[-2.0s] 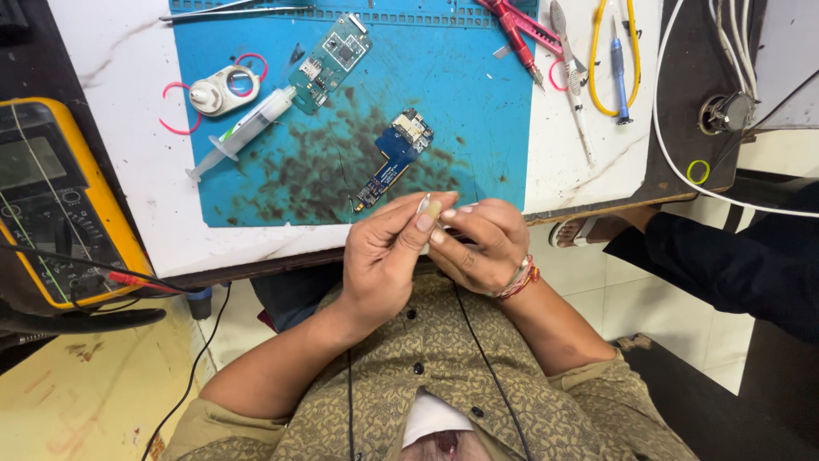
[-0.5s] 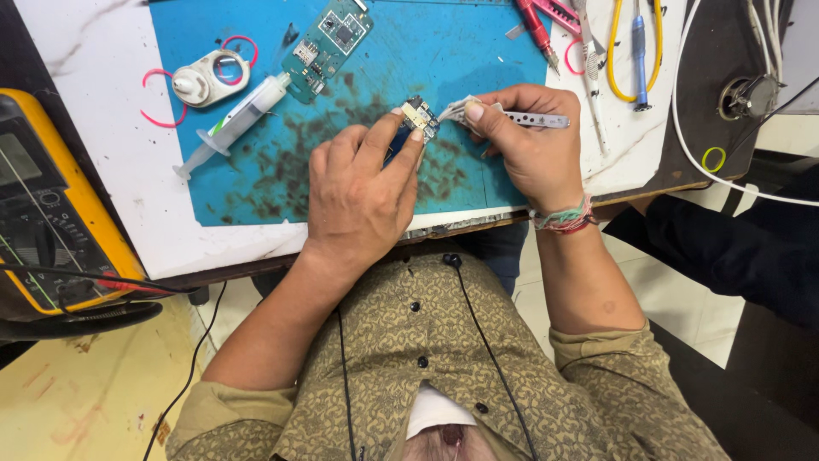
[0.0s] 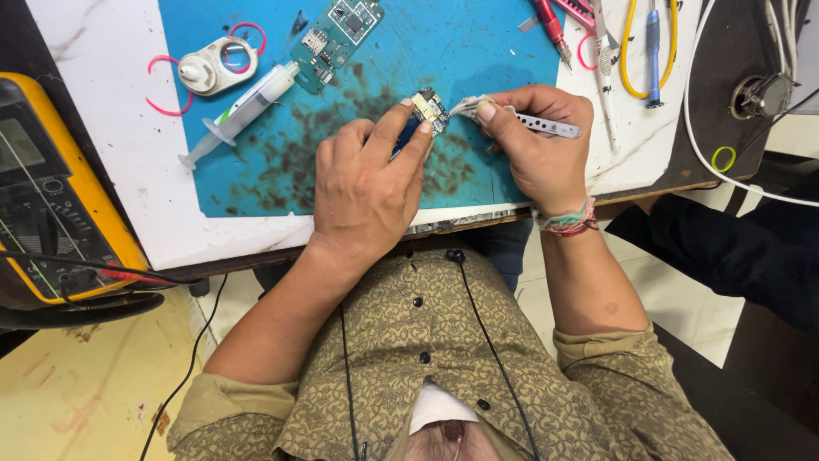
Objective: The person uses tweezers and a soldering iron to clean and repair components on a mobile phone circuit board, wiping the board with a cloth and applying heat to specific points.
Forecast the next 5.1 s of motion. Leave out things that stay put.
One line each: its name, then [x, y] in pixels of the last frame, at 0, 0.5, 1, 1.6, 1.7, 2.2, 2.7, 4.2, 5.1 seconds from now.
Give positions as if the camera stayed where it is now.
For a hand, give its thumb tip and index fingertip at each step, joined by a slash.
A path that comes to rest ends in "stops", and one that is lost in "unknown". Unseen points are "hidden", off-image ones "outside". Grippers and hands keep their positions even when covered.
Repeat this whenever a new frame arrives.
perforated metal tweezers: [522, 120] [520, 124] [519, 132] [470, 190] [471, 190] [468, 187] [474, 193] [472, 191] [479, 180]
small white cloth: [468, 108] [467, 108] [464, 113] [444, 141] [444, 141] [442, 139] [448, 143] [444, 142] [454, 131]
right hand: [482, 108]/[484, 105] [483, 113]/[483, 108] [481, 117]/[484, 112] [459, 173]/[446, 151] [459, 174]/[446, 151] [452, 171]/[444, 149] [452, 172]/[448, 154] [452, 173]/[448, 154] [466, 161]/[462, 139]

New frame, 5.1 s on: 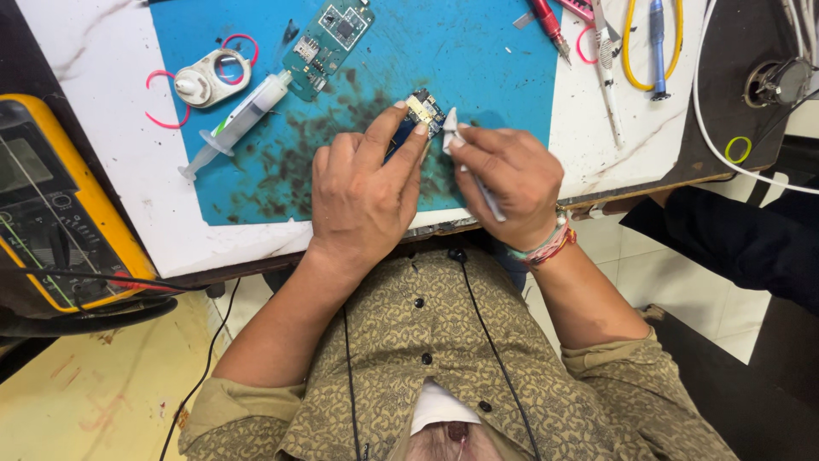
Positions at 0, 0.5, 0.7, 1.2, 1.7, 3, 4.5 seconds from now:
blue phone circuit board: [408, 125] [428, 126] [423, 122] [429, 159] [430, 159] [428, 159] [424, 167]
perforated metal tweezers: [479, 179] [524, 142] [516, 141] [509, 144] [506, 146] [501, 148] [472, 184]
small white cloth: [452, 131] [479, 112] [470, 112] [462, 116] [457, 122] [452, 125] [434, 143]
left hand: [417, 158]/[425, 126] [423, 154]/[432, 103] [434, 148]/[434, 105] [429, 149]/[417, 105] [426, 148]/[416, 107] [425, 149]/[415, 107] [416, 158]/[413, 110]
right hand: [465, 160]/[460, 139] [495, 125]/[496, 113] [486, 126]/[488, 114] [476, 129]/[480, 117] [472, 131]/[473, 122] [467, 135]/[469, 124] [453, 169]/[444, 154]

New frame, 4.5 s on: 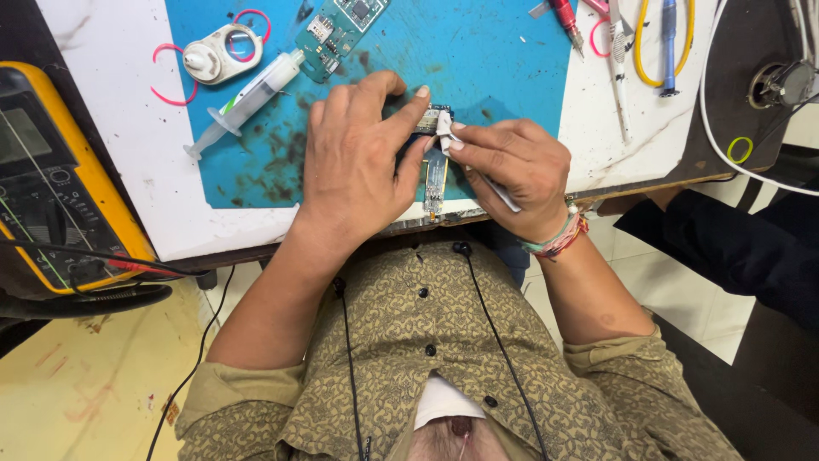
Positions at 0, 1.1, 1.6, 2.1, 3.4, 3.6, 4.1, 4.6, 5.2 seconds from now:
blue phone circuit board: [435, 155] [436, 154] [436, 152] [438, 151] [437, 151] [437, 150] [448, 144] stops
perforated metal tweezers: [482, 174] [485, 168] [494, 167] [506, 149] [491, 166] [493, 164] [513, 143] [507, 140] [511, 136]
small white cloth: [445, 131] [446, 119] [455, 127] [462, 119] [451, 125] [451, 123] [468, 117] [460, 113] [463, 112]
right hand: [463, 159]/[456, 142] [461, 152]/[457, 139] [467, 148]/[471, 139] [475, 136]/[479, 122] [465, 152]/[464, 141] [470, 153]/[469, 139] [484, 128]/[488, 121] [475, 127]/[479, 118] [480, 125]/[484, 115]

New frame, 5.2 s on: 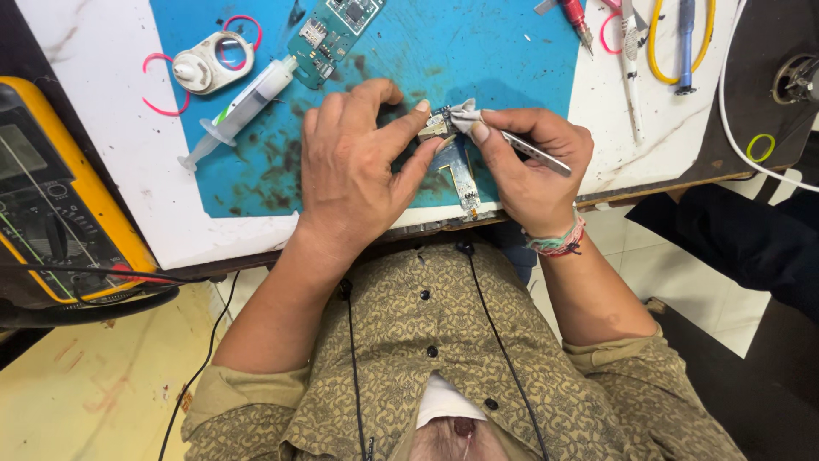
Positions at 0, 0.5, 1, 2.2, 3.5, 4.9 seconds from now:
blue phone circuit board: [453, 150] [456, 149] [455, 150] [453, 150] [452, 152] [445, 184]
perforated metal tweezers: [514, 140] [515, 141] [512, 142] [517, 143] [517, 145] [529, 54]
small white cloth: [465, 115] [466, 115] [461, 117] [471, 116] [471, 119] outside
left hand: [437, 149]/[425, 107] [438, 148]/[426, 107] [438, 148]/[426, 107] [436, 148]/[424, 107] [436, 147]/[424, 106] [196, 168]/[102, 94]
right hand: [481, 128]/[486, 119] [480, 128]/[485, 118] [480, 131]/[484, 119] [486, 129]/[490, 122] [484, 132]/[487, 123] [496, 164]/[500, 159]

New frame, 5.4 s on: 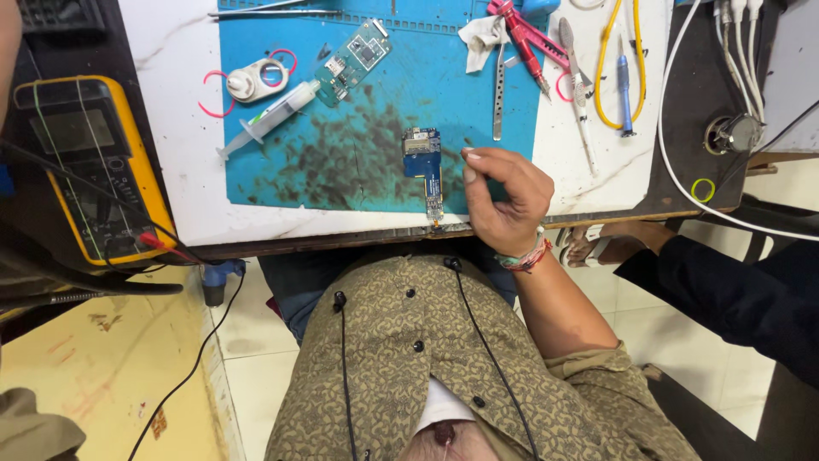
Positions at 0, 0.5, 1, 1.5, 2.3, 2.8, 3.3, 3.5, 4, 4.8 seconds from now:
blue phone circuit board: [425, 165] [425, 165] [425, 165] [425, 165] [422, 145] stops
gray soldering iron: hidden hidden hidden [588, 161] [505, 196] [504, 197] [503, 197] [503, 197] [501, 197] [496, 197]
left hand: [250, 116]/[218, 57] [214, 96]/[186, 35] [182, 74]/[155, 3] [503, 274]/[504, 248] [419, 159]/[412, 140] stops
right hand: [471, 162]/[472, 156] [474, 163]/[472, 154] [463, 177]/[464, 167] [582, 142]/[579, 126] [476, 176]/[482, 167] [475, 175]/[481, 164] [475, 176]/[479, 163] [474, 176]/[479, 165] [470, 178]/[477, 167] [465, 177]/[470, 165]

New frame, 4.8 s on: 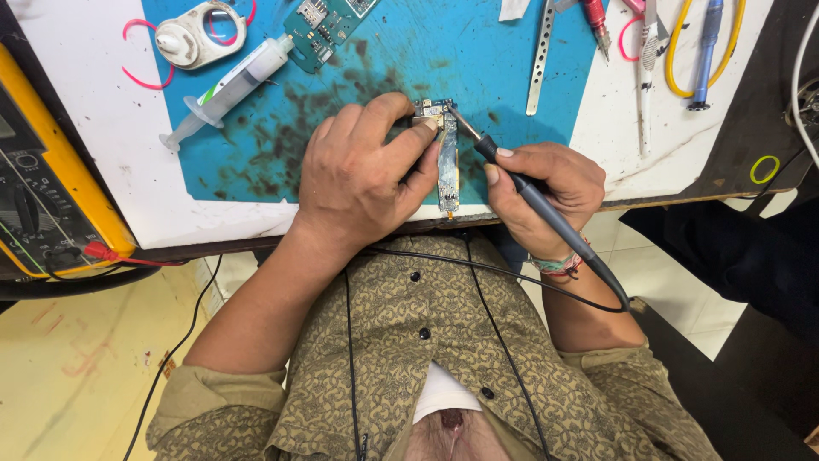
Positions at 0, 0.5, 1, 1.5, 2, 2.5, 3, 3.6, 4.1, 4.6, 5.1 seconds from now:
blue phone circuit board: [447, 147] [447, 148] [448, 148] [440, 132] [418, 120] stops
gray soldering iron: [530, 193] [522, 195] [524, 197] [550, 193] [515, 214] stops
left hand: [438, 149]/[427, 128] [438, 147]/[427, 127] [439, 148]/[428, 126] [436, 167]/[437, 109] [402, 171]/[419, 135] [400, 171]/[420, 134] [399, 172]/[421, 129] stops
right hand: [492, 165]/[501, 151] [486, 169]/[496, 158] [491, 172]/[500, 161] [524, 164]/[540, 150] [481, 183]/[495, 177] stops

